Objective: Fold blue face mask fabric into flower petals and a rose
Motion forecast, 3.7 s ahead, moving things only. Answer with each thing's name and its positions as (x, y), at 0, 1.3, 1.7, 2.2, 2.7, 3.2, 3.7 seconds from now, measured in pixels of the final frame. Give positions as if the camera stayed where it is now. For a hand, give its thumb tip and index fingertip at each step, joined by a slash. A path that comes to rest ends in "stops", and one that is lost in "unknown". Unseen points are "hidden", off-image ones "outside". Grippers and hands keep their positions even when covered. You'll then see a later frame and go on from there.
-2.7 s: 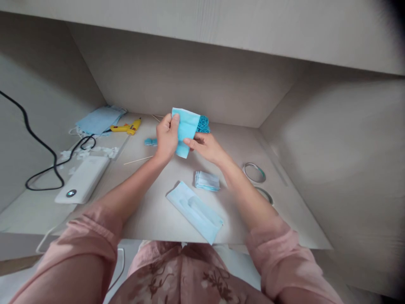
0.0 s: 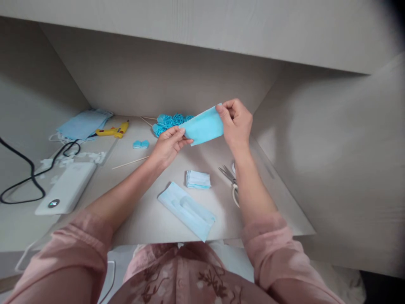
blue face mask fabric piece: (204, 127) (200, 136) (201, 139) (196, 146) (187, 154) (187, 151) (196, 136)
left hand: (189, 127)/(182, 133) (194, 138)/(194, 130) (196, 145)/(195, 148) (194, 148)/(193, 146) (191, 141)/(187, 141) (191, 135)/(186, 136) (191, 139)/(187, 142)
right hand: (219, 102)/(217, 112) (203, 113)/(204, 123) (200, 118)/(202, 126) (197, 121)/(198, 128) (182, 134)/(180, 135) (184, 132)/(183, 130) (201, 116)/(204, 124)

